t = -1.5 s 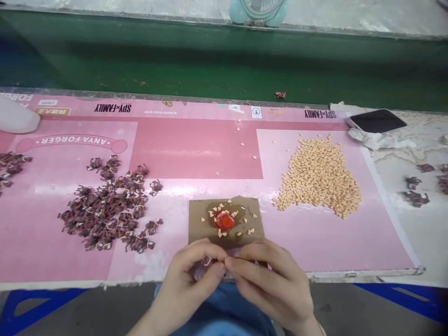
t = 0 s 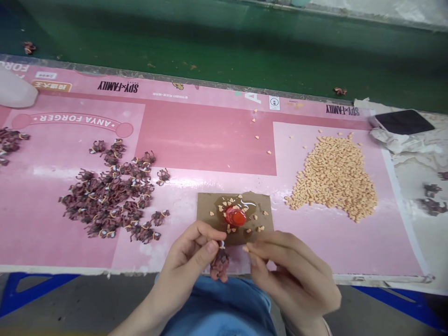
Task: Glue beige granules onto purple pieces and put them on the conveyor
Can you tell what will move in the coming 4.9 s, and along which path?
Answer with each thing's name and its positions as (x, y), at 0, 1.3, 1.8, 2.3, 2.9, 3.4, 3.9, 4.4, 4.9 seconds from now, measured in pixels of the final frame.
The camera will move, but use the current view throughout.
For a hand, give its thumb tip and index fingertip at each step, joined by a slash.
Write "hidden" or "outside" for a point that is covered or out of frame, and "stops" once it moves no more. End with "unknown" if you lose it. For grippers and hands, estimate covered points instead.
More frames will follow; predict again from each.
purple figure piece: (220, 260) (201, 168) (208, 3) (264, 50) stops
left hand: (217, 240)/(222, 242) (191, 164)/(194, 161) (177, 67)/(169, 62) unknown
right hand: (255, 240)/(250, 250) (296, 224)/(295, 207) unknown

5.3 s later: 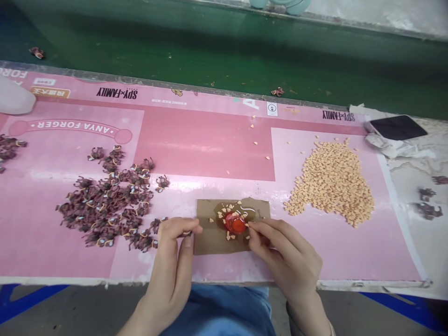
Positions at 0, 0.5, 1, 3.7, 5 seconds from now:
purple figure piece: (188, 233) (204, 239) (222, 259) (232, 65) (232, 65)
purple figure piece: (37, 53) (37, 53) (37, 53) (134, 236) (223, 271)
beige granule: (247, 225) (247, 228) (227, 262) hidden hidden
left hand: (181, 239)/(197, 226) (204, 242)/(207, 229) (218, 264)/(222, 240) (148, 246)/(156, 235) (241, 269)/(229, 273)
right hand: (257, 226)/(249, 228) (257, 229)/(248, 232) (240, 256)/(228, 265) (315, 207)/(306, 212) (252, 270)/(232, 264)

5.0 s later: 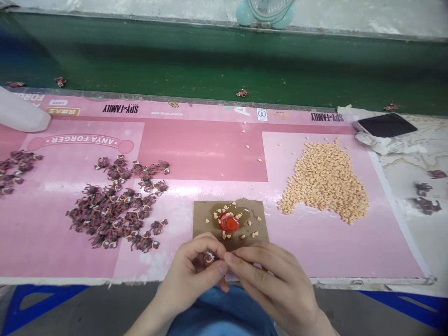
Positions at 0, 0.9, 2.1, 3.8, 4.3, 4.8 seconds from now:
purple figure piece: (209, 259) (210, 266) (220, 264) (191, 74) (282, 89) (282, 89)
purple figure piece: (61, 82) (61, 82) (61, 82) hidden (162, 83) hidden
beige granule: hidden (227, 262) (239, 230) hidden hidden hidden
left hand: (231, 262)/(223, 269) (218, 258)/(227, 270) (212, 254)/(214, 249) (187, 85)/(180, 79) (176, 84)/(169, 82) (145, 125)/(146, 124)
right hand: (242, 265)/(223, 258) (237, 259)/(231, 268) (248, 232)/(243, 236) unknown

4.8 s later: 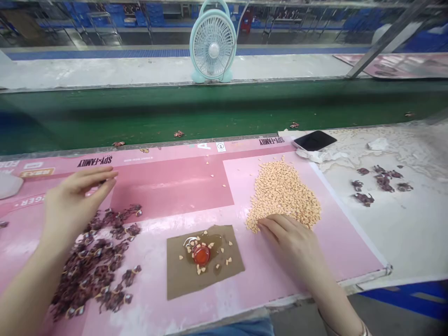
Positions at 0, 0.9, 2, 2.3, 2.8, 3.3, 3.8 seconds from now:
purple figure piece: (118, 144) (118, 144) (147, 135) (151, 177) (163, 308) (163, 295) (163, 283)
beige granule: hidden hidden (265, 248) (217, 281) (186, 292) (206, 266) (210, 257)
left hand: (115, 179)/(118, 176) (119, 271)/(126, 256) (153, 126)/(157, 135) (185, 256)/(194, 262) (177, 289)/(186, 300) (173, 292)/(184, 288) (166, 290)/(172, 274)
right hand: (267, 222)/(261, 226) (276, 244)/(269, 242) (270, 251)/(265, 253) (222, 273)/(216, 283) (196, 287)/(186, 294) (212, 265)/(205, 273) (215, 254)/(210, 262)

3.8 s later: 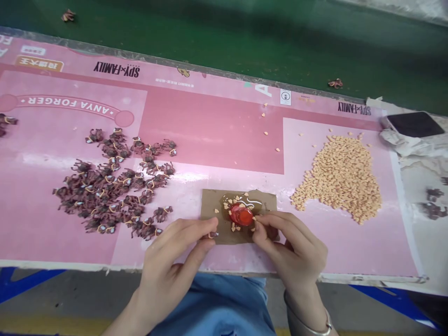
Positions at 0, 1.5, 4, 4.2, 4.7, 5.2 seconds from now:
purple figure piece: (211, 234) (231, 252) (284, 33) stops
beige granule: (254, 219) (238, 248) hidden hidden hidden hidden
beige granule: hidden hidden (309, 222) (260, 259) (244, 246) (259, 224)
left hand: (204, 238)/(219, 227) (226, 244)/(214, 245) unknown
right hand: (260, 218)/(254, 224) (248, 254)/(235, 252) (311, 219)/(303, 226) (272, 253)/(268, 264) (259, 246)/(250, 249) (268, 226)/(260, 232)

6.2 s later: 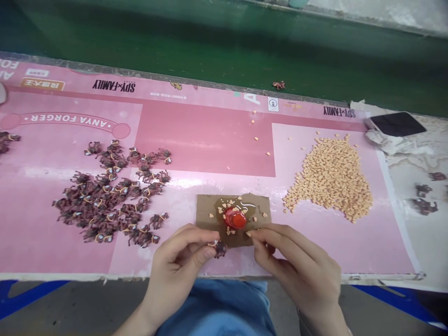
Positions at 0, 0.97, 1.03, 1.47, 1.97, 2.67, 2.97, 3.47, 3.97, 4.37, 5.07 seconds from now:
purple figure piece: (218, 248) (233, 255) (236, 251) (194, 87) (187, 56) (236, 47) stops
beige granule: (249, 233) (237, 249) (238, 246) hidden hidden hidden hidden hidden hidden hidden hidden
beige granule: hidden hidden hidden hidden hidden hidden hidden hidden hidden (240, 263) (248, 235)
left hand: (213, 243)/(216, 238) (229, 249)/(226, 244) (235, 248)/(229, 245) (177, 104)/(176, 97) (174, 64)/(169, 67) (155, 172)/(159, 169) (159, 174)/(161, 167) (197, 237)/(214, 232) (191, 234)/(211, 233) (227, 255)/(242, 270) (203, 224)/(214, 220)
right hand: (262, 234)/(252, 239) (246, 261)/(231, 250) (256, 260)/(238, 244) (347, 233)/(352, 213) (334, 222)/(324, 214) (312, 195)/(303, 202) (308, 189)/(303, 203) (308, 211)/(298, 214) (301, 209)/(292, 212) (250, 262)/(240, 265) (256, 234)/(249, 241)

